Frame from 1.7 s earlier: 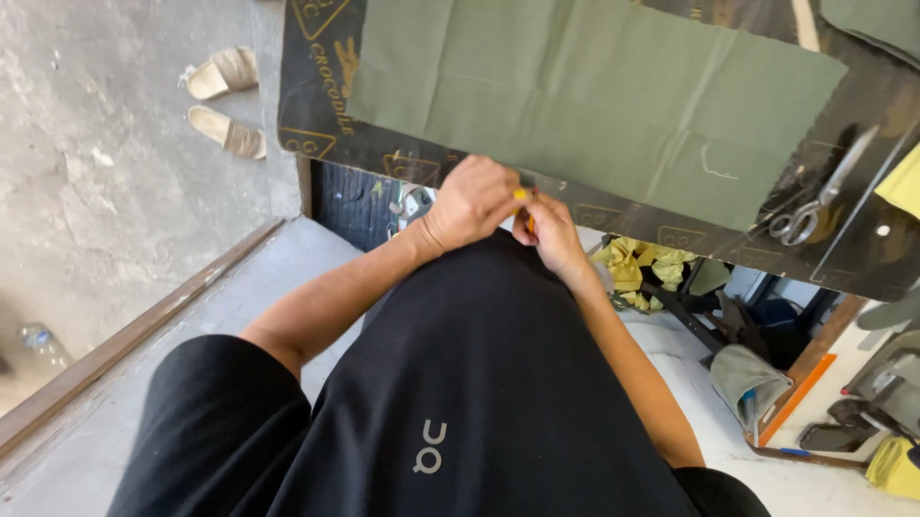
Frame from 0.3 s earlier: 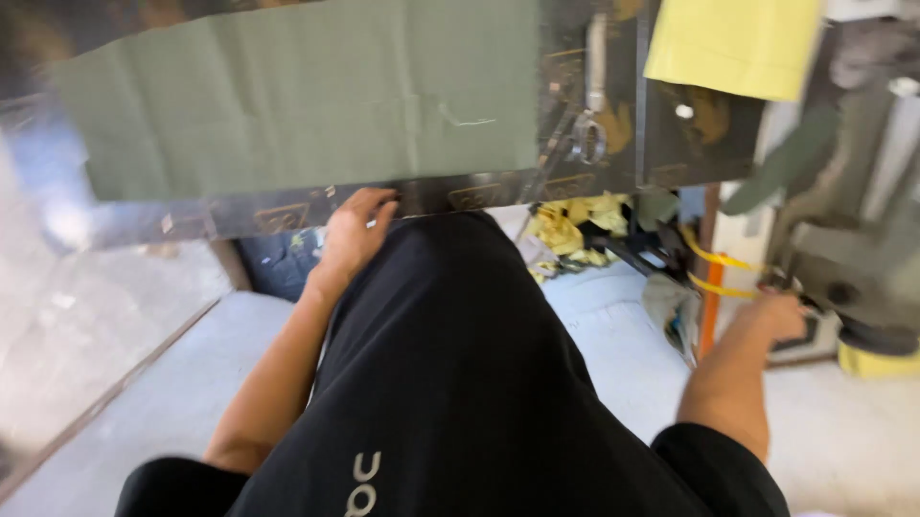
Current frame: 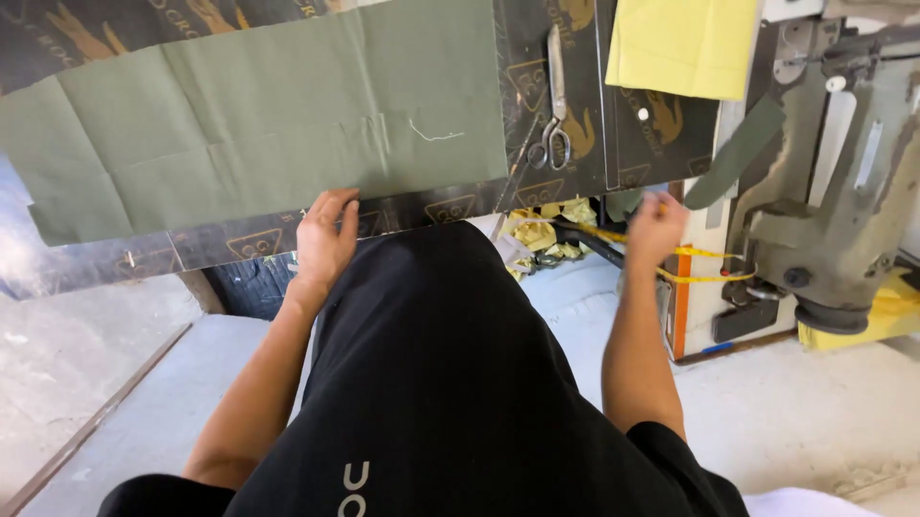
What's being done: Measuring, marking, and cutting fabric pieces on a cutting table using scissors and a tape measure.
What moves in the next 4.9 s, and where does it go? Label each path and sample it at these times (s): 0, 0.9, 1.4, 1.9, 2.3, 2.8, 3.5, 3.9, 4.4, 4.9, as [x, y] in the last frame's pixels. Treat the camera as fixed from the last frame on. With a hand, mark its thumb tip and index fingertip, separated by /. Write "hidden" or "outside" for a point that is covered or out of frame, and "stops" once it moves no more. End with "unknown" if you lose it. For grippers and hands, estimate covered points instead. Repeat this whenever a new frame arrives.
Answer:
orange pencil: hidden [586, 155] [497, 94] [405, 80] hidden hidden hidden [417, 119] [500, 100] [333, 120]
metal ruler: hidden [462, 121] [402, 160] [403, 143] [411, 144] [412, 147] [415, 145] [417, 140] [402, 143] [373, 146]
left hand: [355, 203]/[358, 192] [393, 176]/[371, 171] [422, 148]/[360, 157] [422, 129]/[358, 143] [429, 130]/[362, 145] [432, 143]/[357, 153] [433, 141]/[359, 152] [434, 138]/[359, 151] [439, 136]/[353, 149] [414, 145]/[328, 149]
right hand: [650, 196]/[660, 197] [557, 175]/[570, 166] [482, 116]/[471, 113] [395, 83]/[392, 93] [329, 121]/[347, 124] [357, 110]/[370, 114] [367, 124]/[372, 129] [405, 130]/[405, 137] [481, 117]/[485, 118] [316, 141]/[319, 141]

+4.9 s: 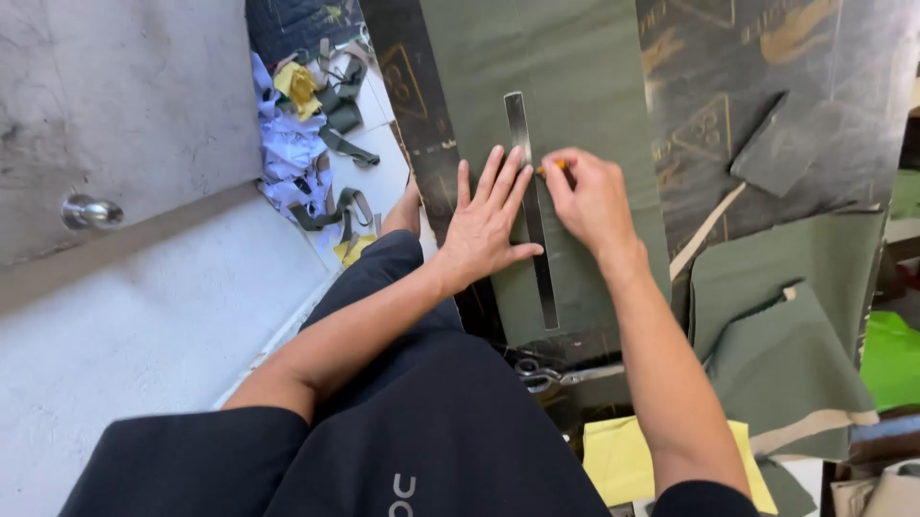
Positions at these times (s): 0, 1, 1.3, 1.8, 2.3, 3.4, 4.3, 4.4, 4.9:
orange pencil: [555, 165] [543, 118] [561, 185] [586, 270] [582, 351] stops
metal ruler: [532, 210] outside outside [591, 93] [678, 280] [636, 303] stops
metal tailor scissors: [563, 378] [563, 378] [563, 378] [563, 378] [565, 381] [562, 374] [564, 358] [563, 352] [559, 336]
left hand: [537, 255]/[529, 167] [516, 113]/outside [514, 109]/outside [562, 164]/[583, 66] [647, 248]/[668, 186] [536, 317]/[529, 240] stops
right hand: [547, 166]/[545, 166] [537, 110]/[533, 120] outside [585, 266]/[585, 253] [531, 372]/[564, 377] [545, 416]/[558, 421] [546, 404]/[573, 414] [543, 396]/[569, 405] [536, 381]/[560, 391]

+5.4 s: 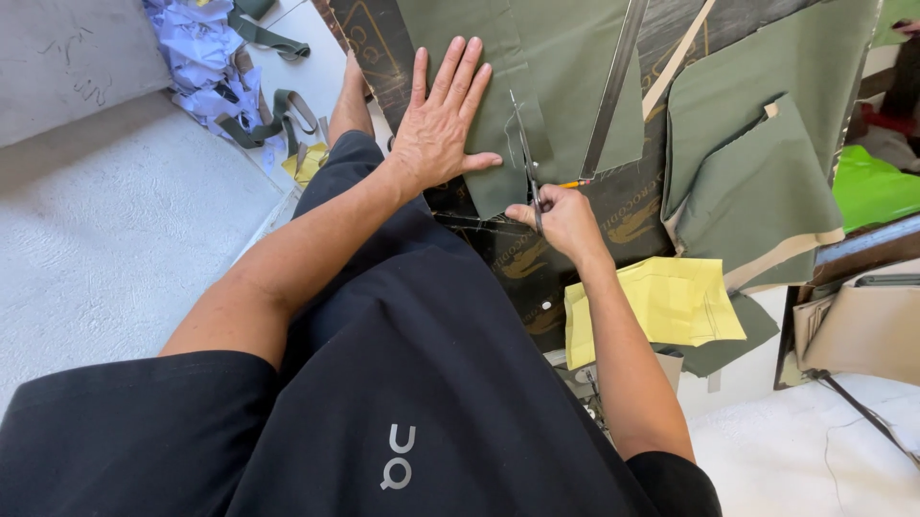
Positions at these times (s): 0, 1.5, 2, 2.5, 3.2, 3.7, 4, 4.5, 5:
metal tailor scissors: [529, 164] [498, 76] [490, 37] outside outside outside outside outside outside
left hand: [502, 163]/[493, 63] outside outside [441, 1]/outside outside outside outside stops
right hand: [506, 211]/[553, 219] [482, 139]/[534, 151] [475, 113]/[525, 122] [460, 72]/[513, 87] [455, 39]/[500, 58] [438, 7]/[487, 22] outside/[472, 9] outside outside

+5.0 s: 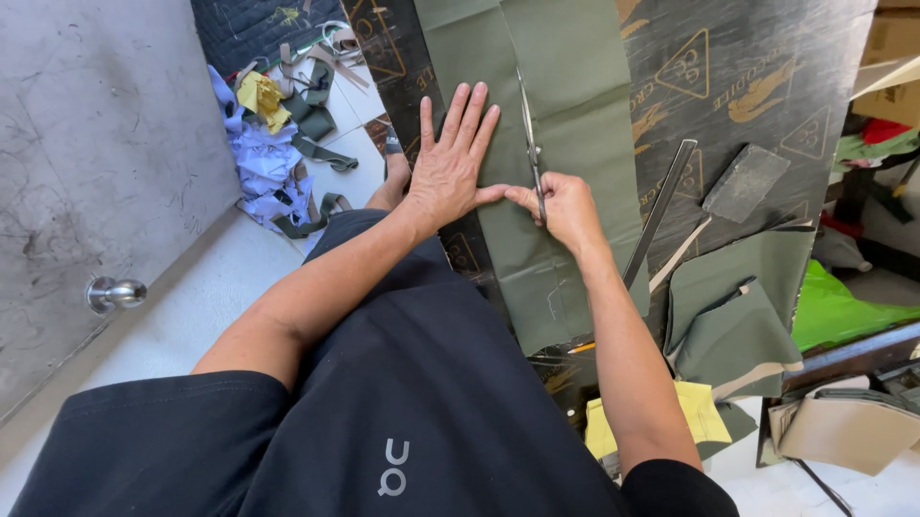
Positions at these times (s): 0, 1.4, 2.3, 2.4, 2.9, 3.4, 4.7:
metal tailor scissors: [532, 149] [495, 197] [402, 92] [405, 91] [426, 78] [435, 70] [399, 368]
left hand: [513, 191]/[497, 103] [481, 28]/[521, 2] [471, 28]/outside [469, 27]/[516, 1] [469, 25]/[515, 6] [468, 23]/[514, 4] [558, 331]/[584, 327]
right hand: [506, 190]/[549, 207] [446, 216]/[465, 261] [346, 76]/[334, 101] [346, 74]/[335, 105] [375, 58]/[357, 104] [389, 45]/[369, 97] [380, 355]/[354, 365]

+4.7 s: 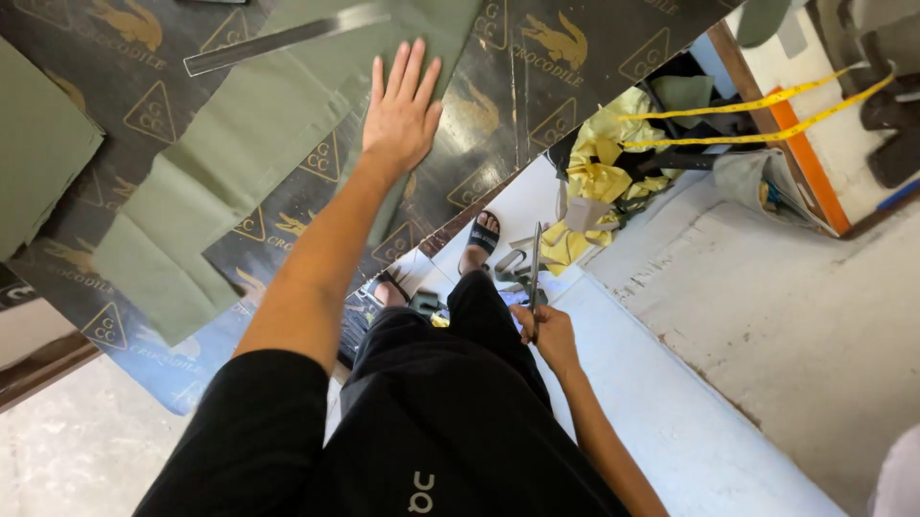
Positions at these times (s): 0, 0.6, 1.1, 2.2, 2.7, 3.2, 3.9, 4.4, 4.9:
metal tailor scissors: [533, 280] [447, 286] [420, 275] [434, 258] [441, 255] [445, 249] [451, 236] [453, 229] [459, 227]
narrow folded green fabric strip: [424, 79] [428, 138] [413, 166] [421, 156] [420, 165] [429, 163] [430, 181] [435, 181] [442, 180]
left hand: [444, 106]/[439, 60] [430, 155]/[430, 115] [426, 160]/[419, 128] [428, 199]/[419, 157] [428, 226]/[421, 185] [433, 157]/[430, 117] [434, 205]/[430, 164] [433, 233]/[432, 193] [454, 163]/[452, 119]
right hand: [511, 306]/[523, 331] [443, 320]/[445, 337] [420, 303]/[406, 320] [447, 283]/[419, 300] [454, 278]/[421, 295] [448, 271]/[425, 284] [461, 259]/[427, 250] [450, 248]/[435, 269] [469, 254]/[436, 256]

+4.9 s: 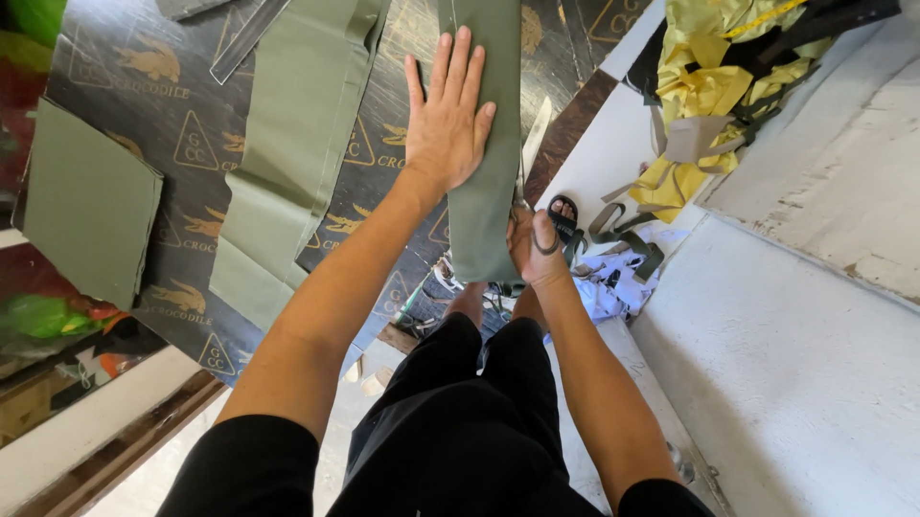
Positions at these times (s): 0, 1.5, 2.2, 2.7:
metal tailor scissors: [522, 184] [528, 159] [579, 36] outside
narrow folded green fabric strip: [486, 129] [491, 150] [487, 126] outside
left hand: [495, 102]/[480, 47] [506, 125]/[491, 71] [497, 119]/[466, 50] outside
right hand: [541, 214]/[502, 227] [545, 184]/[518, 214] [542, 72]/[565, 101] outside

